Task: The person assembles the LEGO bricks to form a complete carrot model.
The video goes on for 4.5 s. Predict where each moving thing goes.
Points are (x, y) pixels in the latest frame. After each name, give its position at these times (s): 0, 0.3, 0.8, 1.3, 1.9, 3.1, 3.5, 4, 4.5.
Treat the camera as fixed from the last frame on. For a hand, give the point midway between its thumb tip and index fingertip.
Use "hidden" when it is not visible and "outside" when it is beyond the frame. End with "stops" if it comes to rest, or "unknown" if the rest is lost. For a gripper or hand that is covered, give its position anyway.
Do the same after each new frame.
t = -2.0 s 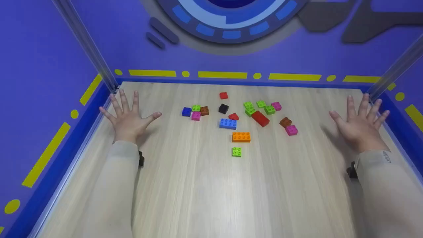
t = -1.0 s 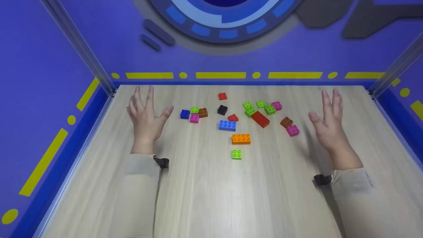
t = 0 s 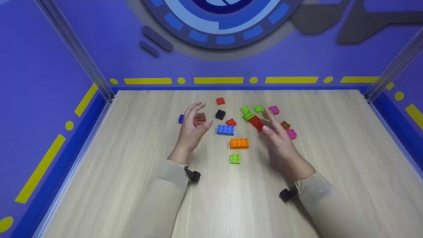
long orange brick: (239, 143) (239, 143) (239, 143) (239, 143) (241, 141) (243, 135) (240, 142) (237, 149) (236, 151)
left hand: (211, 115) (219, 125) (230, 148) (232, 156) stops
right hand: (266, 120) (259, 123) (251, 135) (247, 144) (250, 145) (252, 140) (248, 146) (245, 153) (243, 155)

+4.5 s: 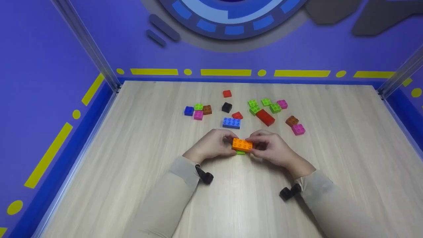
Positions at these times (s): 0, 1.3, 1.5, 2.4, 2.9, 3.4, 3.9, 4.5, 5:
left hand: (240, 150) (239, 152) (239, 152) (238, 154) (241, 152) (234, 129) (230, 126) (228, 129) (232, 130)

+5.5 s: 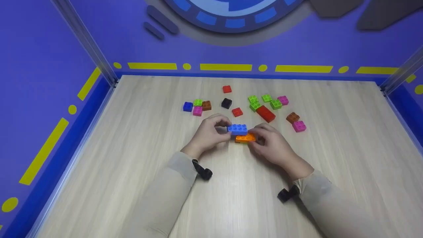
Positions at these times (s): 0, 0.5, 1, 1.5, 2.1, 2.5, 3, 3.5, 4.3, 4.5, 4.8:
long red brick: (265, 113) (265, 113) (265, 113) (265, 113) (265, 113) (265, 113) (265, 113) (267, 118) (259, 124) (257, 128) (256, 132)
left hand: (233, 132) (237, 135) (240, 135) (241, 134) (242, 133) stops
right hand: (250, 140) (250, 140) (250, 140) (250, 139) (250, 138) (250, 139) (262, 124) (271, 126) (263, 128) (260, 131) (259, 133)

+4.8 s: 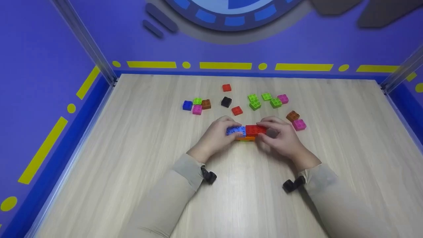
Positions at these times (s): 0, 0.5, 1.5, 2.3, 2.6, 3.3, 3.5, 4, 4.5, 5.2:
dark blue square brick: (187, 105) (187, 105) (187, 105) (187, 105) (187, 105) (186, 106) (185, 105) (193, 104) (216, 115) (230, 124)
left hand: (244, 132) (244, 132) (244, 132) (187, 102) (188, 104) (191, 108) (189, 106) (199, 106) (221, 117) (235, 126)

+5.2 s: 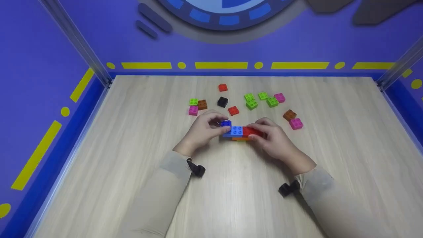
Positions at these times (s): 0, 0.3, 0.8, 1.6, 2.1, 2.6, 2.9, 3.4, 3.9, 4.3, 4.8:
pink square brick: (296, 124) (296, 124) (296, 124) (296, 124) (296, 124) (297, 123) (296, 124) (293, 122) (281, 122) (270, 124) (264, 126)
right hand: (249, 133) (249, 133) (249, 133) (249, 133) (252, 131) (293, 122) (297, 124) (294, 123) (283, 124) (272, 125) (266, 129)

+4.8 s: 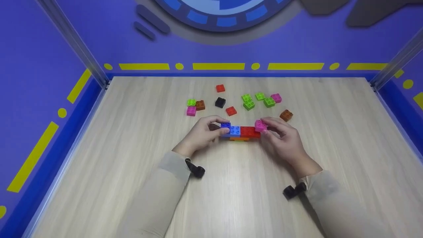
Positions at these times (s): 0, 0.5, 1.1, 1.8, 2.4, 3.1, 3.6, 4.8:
left hand: (232, 129) (232, 129) (232, 129) (232, 128) (232, 129) (232, 128) (230, 128) (196, 114)
right hand: (263, 128) (259, 131) (258, 134) stops

